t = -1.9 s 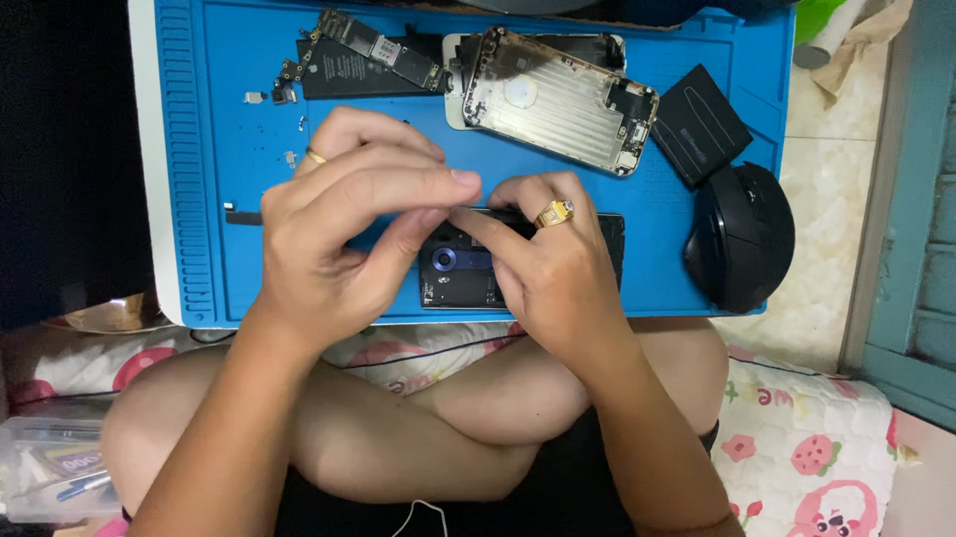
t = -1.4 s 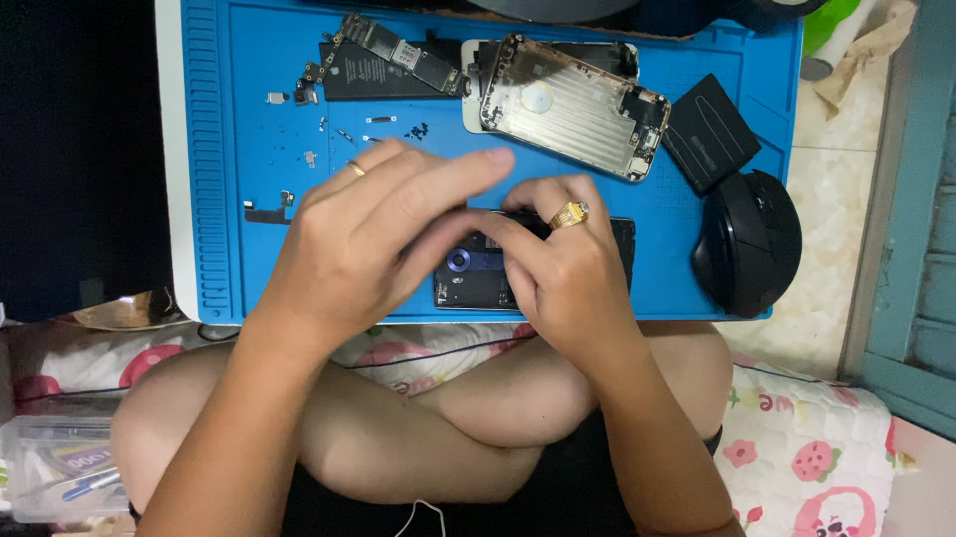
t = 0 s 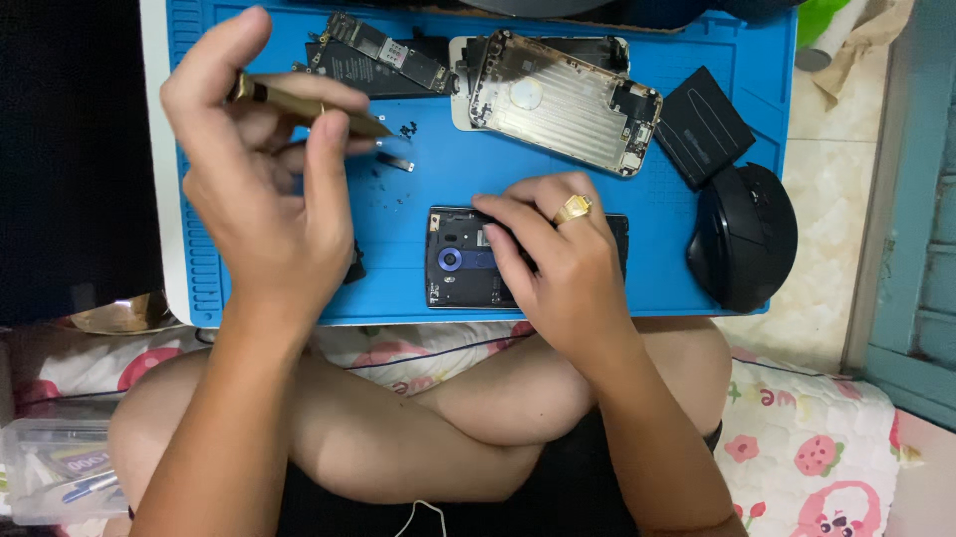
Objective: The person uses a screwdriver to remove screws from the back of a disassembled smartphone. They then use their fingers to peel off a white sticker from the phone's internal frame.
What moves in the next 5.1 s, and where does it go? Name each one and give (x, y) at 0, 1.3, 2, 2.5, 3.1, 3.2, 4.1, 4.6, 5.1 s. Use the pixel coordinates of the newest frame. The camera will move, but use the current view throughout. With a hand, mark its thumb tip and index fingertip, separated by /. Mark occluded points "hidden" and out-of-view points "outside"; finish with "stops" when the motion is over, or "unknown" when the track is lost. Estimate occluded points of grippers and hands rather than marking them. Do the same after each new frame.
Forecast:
gold precision screwdriver: (311, 109) (395, 181) hidden hidden hidden hidden hidden hidden hidden
left hand: (327, 106)/(250, 27) (421, 190)/(370, 114) (462, 238)/(434, 197) (485, 248)/(484, 237) (469, 235)/(474, 233) (480, 247)/(478, 236) (470, 236)/(474, 233) (491, 265)/(468, 239) (474, 243)/(480, 237)
right hand: (492, 218)/(480, 195) (477, 224)/(492, 209) (506, 210)/(491, 206) (511, 206)/(490, 205) (529, 205)/(495, 206) (532, 204)/(494, 204) (538, 205)/(502, 201) (550, 201)/(509, 197) (550, 204)/(508, 199)

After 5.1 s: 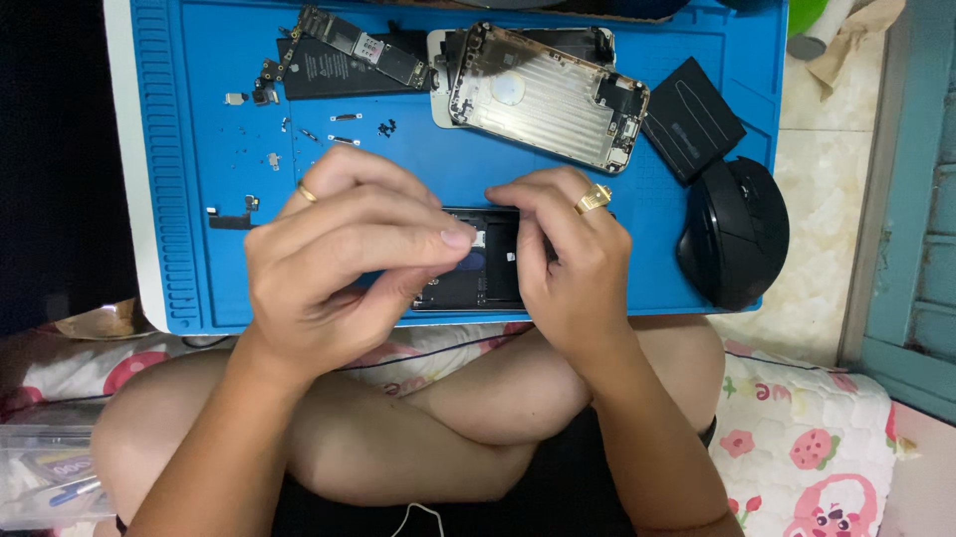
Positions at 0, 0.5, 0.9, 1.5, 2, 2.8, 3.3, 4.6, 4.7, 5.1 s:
gold precision screwdriver: hidden hidden (427, 205) (296, 109) (305, 115) (383, 159) (385, 164) (446, 197) (452, 201) hidden
left hand: (454, 246)/(459, 240) (473, 269)/(468, 253) (447, 245)/(434, 166) (328, 113)/(275, 88) (337, 116)/(285, 92) (407, 165)/(364, 135) (413, 173)/(367, 141) (467, 221)/(421, 164) (477, 222)/(434, 170) (478, 214)/(485, 211)
right hand: (536, 203)/(493, 198) (538, 201)/(493, 196) (535, 203)/(492, 198) (528, 201)/(490, 197) (517, 197)/(490, 196) (475, 215)/(479, 215) (474, 213)/(482, 218) (504, 193)/(502, 196) stops

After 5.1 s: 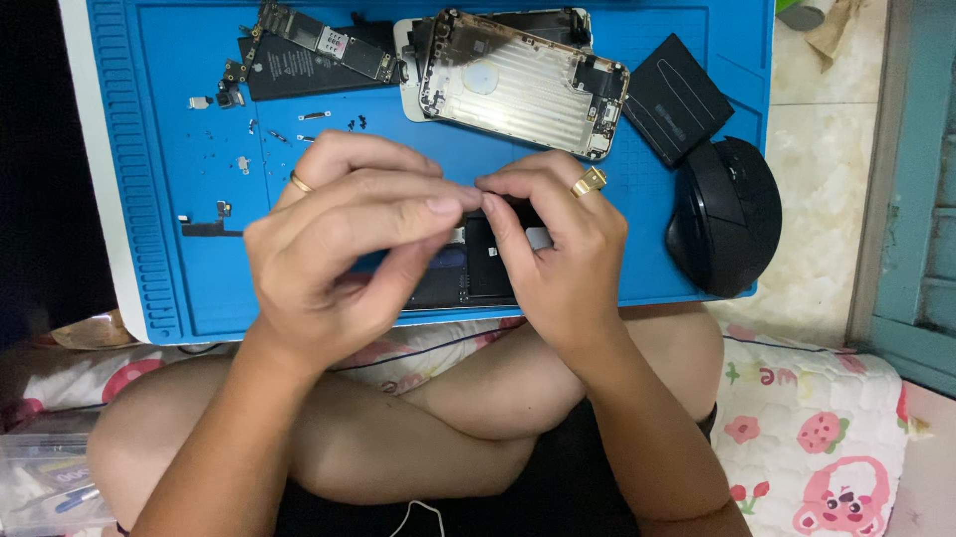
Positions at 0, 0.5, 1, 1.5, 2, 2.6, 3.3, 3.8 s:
gold precision screwdriver: hidden hidden hidden hidden hidden (463, 214) (370, 176) (377, 182)
left hand: (447, 212)/(450, 209) (473, 218)/(467, 214) (472, 222)/(481, 217) (472, 227)/(481, 223) (477, 223)/(460, 212) (476, 215)/(469, 175) (401, 193)/(285, 103) (407, 204)/(300, 115)
right hand: (485, 186)/(483, 189) (486, 185)/(482, 191) (485, 191)/(479, 193) (481, 193)/(478, 196) (475, 198)/(479, 204) (479, 195)/(481, 204) (452, 219)/(466, 220) (453, 216)/(463, 219)

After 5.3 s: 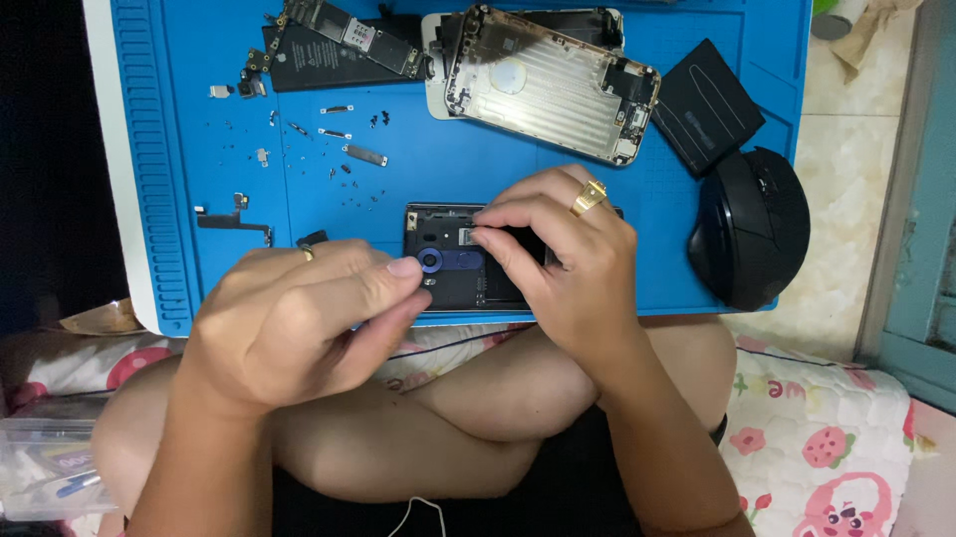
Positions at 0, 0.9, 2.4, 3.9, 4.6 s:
left hand: (414, 287)/(399, 265) (407, 320)/(431, 323) (426, 356)/(429, 326) (418, 328)/(439, 327) (432, 306)/(456, 255)

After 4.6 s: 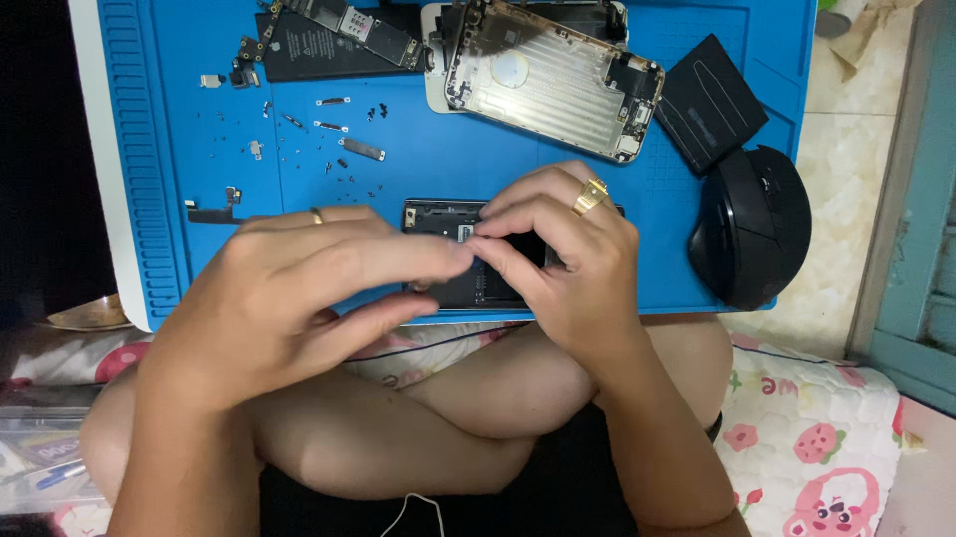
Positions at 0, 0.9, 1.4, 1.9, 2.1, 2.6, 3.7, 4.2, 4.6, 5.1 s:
gold precision screwdriver: hidden (400, 206) (406, 226) (440, 270) (453, 288) (485, 331) hidden hidden hidden hidden
left hand: (431, 309)/(457, 258) (429, 235)/(345, 150) (431, 251)/(364, 170) (480, 320)/(474, 293) (482, 317)/(488, 296) (526, 346)/(503, 323) (503, 345)/(522, 341) (490, 343)/(540, 352) (539, 347)/(529, 353) (524, 342)/(539, 352)
right hand: (463, 229)/(484, 235) (449, 240)/(480, 246) (443, 252)/(460, 220) (527, 213)/(471, 197) stops

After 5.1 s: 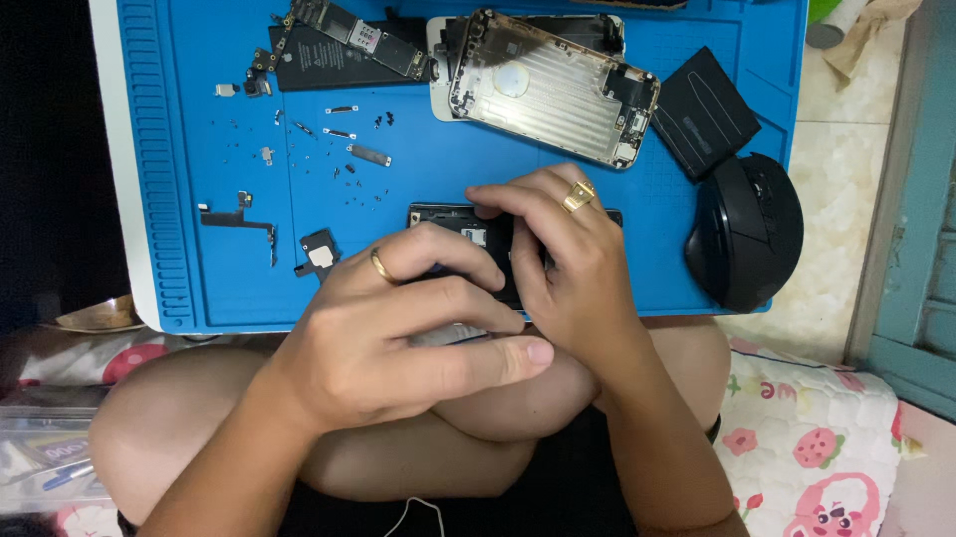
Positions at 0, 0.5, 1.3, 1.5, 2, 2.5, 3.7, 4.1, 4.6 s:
gold precision screwdriver: hidden hidden hidden hidden hidden hidden (268, 87) (272, 98) (387, 174)
left hand: (526, 337)/(540, 346) (497, 343)/(546, 347) (547, 368)/(518, 347) (525, 359)/(563, 367) (550, 362)/(520, 341) (535, 351)/(570, 355) (294, 87)/(210, 25) (301, 97)/(199, 32) (412, 188)/(342, 112)
right hand: (526, 209)/(472, 199) (523, 209)/(472, 202) (522, 208)/(471, 201) (518, 207)/(469, 201) (519, 208)/(467, 200) (508, 206)/(469, 203) (491, 216)/(467, 195) (488, 217)/(472, 194) (481, 214)/(484, 193)

